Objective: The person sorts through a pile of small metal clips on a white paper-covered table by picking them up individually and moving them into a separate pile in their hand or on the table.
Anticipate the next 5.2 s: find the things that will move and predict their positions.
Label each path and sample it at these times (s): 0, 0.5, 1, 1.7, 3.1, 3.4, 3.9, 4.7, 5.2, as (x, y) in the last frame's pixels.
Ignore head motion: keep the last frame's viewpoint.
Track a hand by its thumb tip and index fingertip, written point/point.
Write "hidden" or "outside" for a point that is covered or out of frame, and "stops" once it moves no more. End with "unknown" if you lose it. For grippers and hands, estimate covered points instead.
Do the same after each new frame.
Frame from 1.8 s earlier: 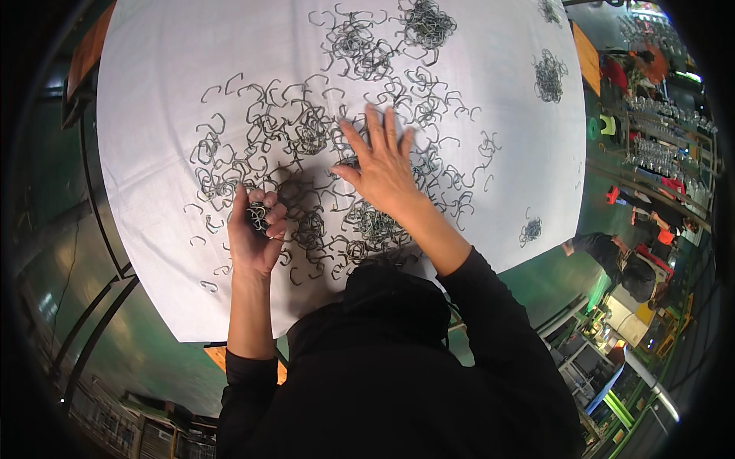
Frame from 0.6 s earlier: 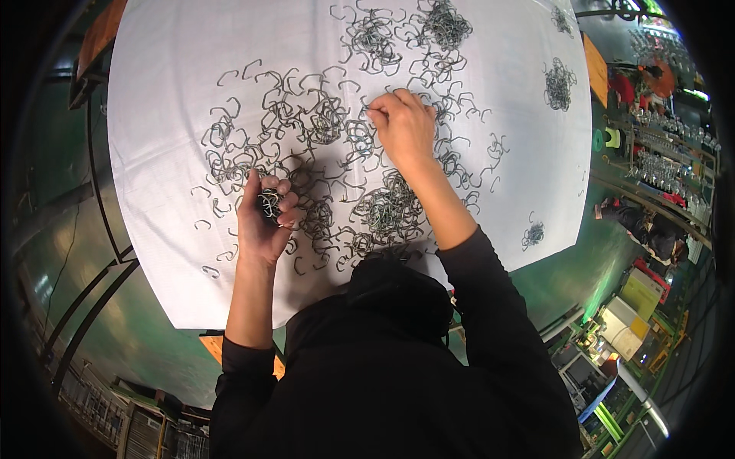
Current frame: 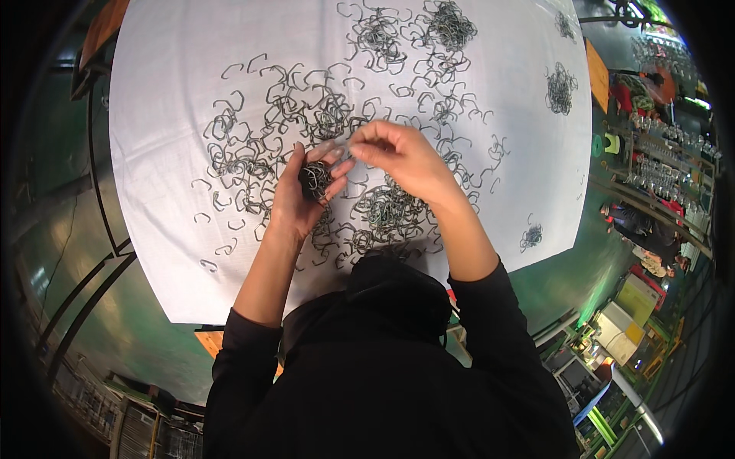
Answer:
handful of metal clips: (315, 179) (299, 162) (283, 164) (273, 179) (285, 177) (282, 173) (279, 182) (279, 189) (281, 188)
left hand: (296, 144)/(331, 144) (280, 131)/(315, 126) (264, 131)/(291, 136) (255, 148)/(278, 155) (272, 144)/(289, 158) (265, 141)/(284, 154) (264, 150)/(282, 163) stops
right hand: (360, 138)/(360, 136) (340, 106)/(345, 97) (395, 25)/(396, 20) (376, 43)/(375, 41) (418, 85)/(404, 76) (405, 37)/(401, 33) (410, 94)/(408, 90) (381, 173)/(370, 143) (407, 138)/(411, 108)

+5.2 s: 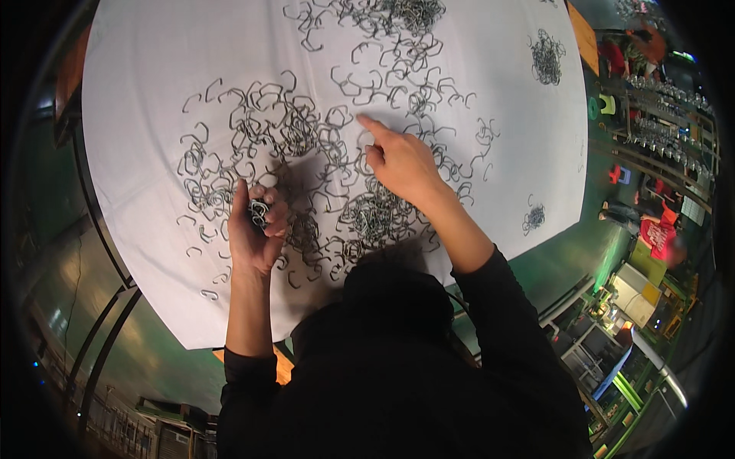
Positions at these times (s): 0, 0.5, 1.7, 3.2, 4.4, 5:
handful of metal clips: (258, 213) (262, 213) (319, 167) hidden hidden hidden
tangled clump of metal clips: (418, 11) (418, 11) (418, 11) (418, 11) (418, 11) (357, 69)
large pile of metal clips: (376, 215) (376, 215) (376, 215) (376, 215) (376, 215) (348, 221)
left hand: (237, 181)/(256, 193) (239, 181)/(259, 193) (283, 144)/(336, 148) (304, 124)/(302, 99) (301, 71)/(295, 39) (376, 217)/(385, 186)
right hand: (381, 136)/(381, 103) (365, 88)/(364, 56) (360, 118)/(308, 116) (372, 1)/outside (394, 91)/(389, 71) (367, 77)/(358, 55)

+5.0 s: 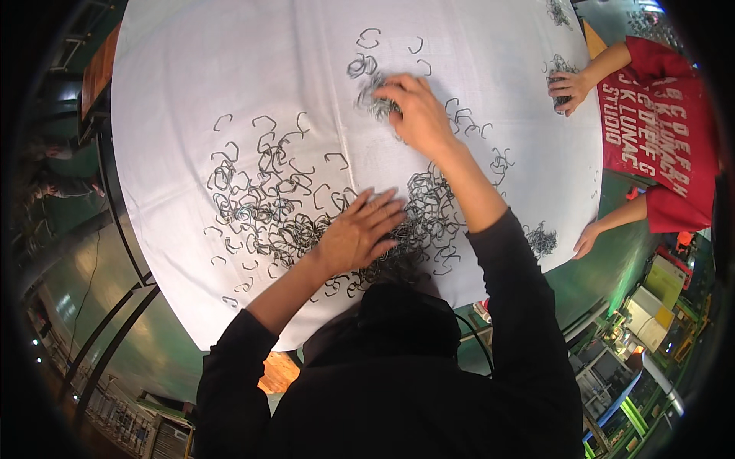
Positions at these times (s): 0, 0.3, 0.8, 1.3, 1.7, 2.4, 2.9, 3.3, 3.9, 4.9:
tangled clump of metal clips: (381, 99) (403, 111) (419, 85) (413, 63) (386, 40) hidden hidden hidden hidden hidden
left hand: (394, 240)/(404, 212) (387, 253)/(398, 233) (387, 243)/(395, 232) (360, 121)/(377, 118) (327, 37)/(332, 40) (305, 140)/(306, 129) (321, 157)/(350, 162) (312, 176)/(339, 181) (315, 197)/(344, 202) (352, 187)/(377, 195)
right hand: (390, 107)/(382, 86) (393, 120)/(394, 99) (435, 70)/(433, 58) (420, 42)/(415, 28) (427, 36)/(421, 17) (384, 81)/(390, 81) (385, 120)/(382, 118) (432, 95)/(424, 83) (425, 110)/(413, 104) (419, 165)/(417, 158)

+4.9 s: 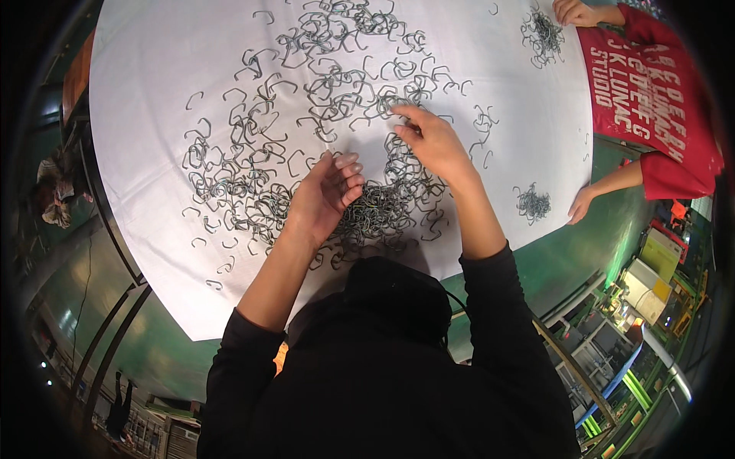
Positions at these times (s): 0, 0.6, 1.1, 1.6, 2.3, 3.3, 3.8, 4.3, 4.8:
small bunch of metal clips: hidden hidden (329, 182) (287, 207) (302, 199) (311, 209) (311, 204) (303, 203) (312, 192)
left hand: (326, 152)/(353, 159) (305, 165)/(329, 173) (313, 152)/(345, 152) (278, 177)/(299, 189) (293, 169)/(317, 175) (305, 168)/(310, 205) (302, 167)/(315, 189) (296, 166)/(304, 194) (304, 159)/(324, 174)
right hand: (396, 126)/(394, 120) (364, 74)/(370, 71) (381, 128)/(381, 122) (357, 90)/(349, 83) (349, 131)/(348, 124) (331, 185)/(322, 174) (361, 159)/(362, 154) (424, 121)/(427, 101) (376, 121)/(384, 120)

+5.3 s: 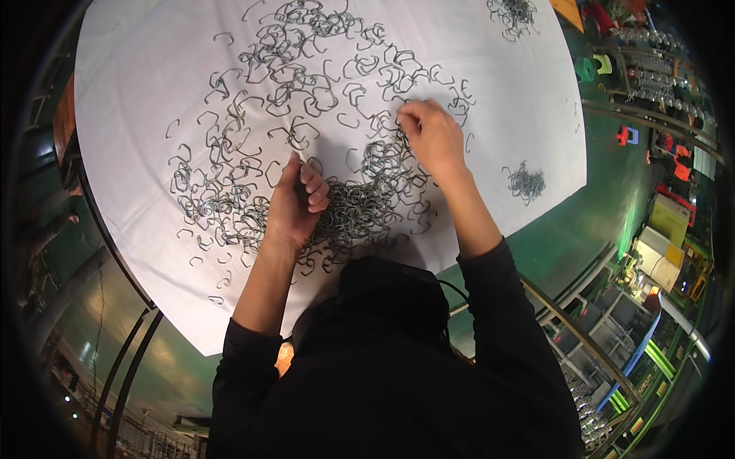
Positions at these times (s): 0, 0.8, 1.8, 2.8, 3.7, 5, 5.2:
small bunch of metal clips: (301, 192) (339, 165) (332, 152) (295, 165) (312, 170) (321, 149) (333, 148)
left hand: (292, 155)/(304, 177) (327, 133)/(359, 142) (320, 120)/(349, 123) (285, 134)/(295, 147) (298, 135)/(322, 143) (305, 119)/(333, 113) (317, 118)/(345, 117)
right hand: (404, 115)/(403, 113) (388, 96)/(390, 93) (360, 101)/(365, 100) (397, 75)/(391, 65) (355, 90)/(358, 94) (392, 62)/(388, 65) (405, 103)/(394, 94)

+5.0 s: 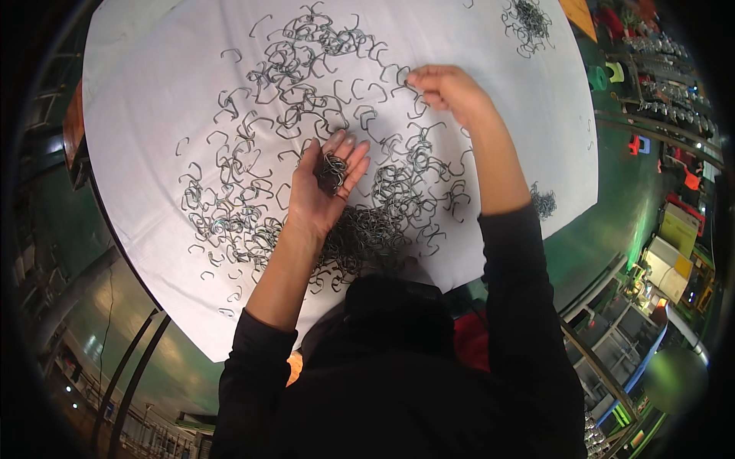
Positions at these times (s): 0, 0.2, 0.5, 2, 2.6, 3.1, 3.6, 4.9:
small bunch of metal clips: (332, 172) (344, 171) (323, 193) (293, 222) (281, 217) (281, 207) hidden hidden
left hand: (315, 141)/(344, 135) (327, 140)/(356, 140) (319, 155)/(323, 179) (285, 178)/(286, 210) (269, 181)/(271, 208) (280, 170)/(292, 177) (286, 141)/(280, 125) (258, 118)/(253, 106)
right hand: (405, 83)/(400, 84) (416, 126)/(406, 116) (460, 133)/(452, 119) (445, 181)/(455, 149) (483, 188)/(479, 168) (388, 155)/(370, 139) (359, 110)/(345, 85) (308, 88)/(294, 67)

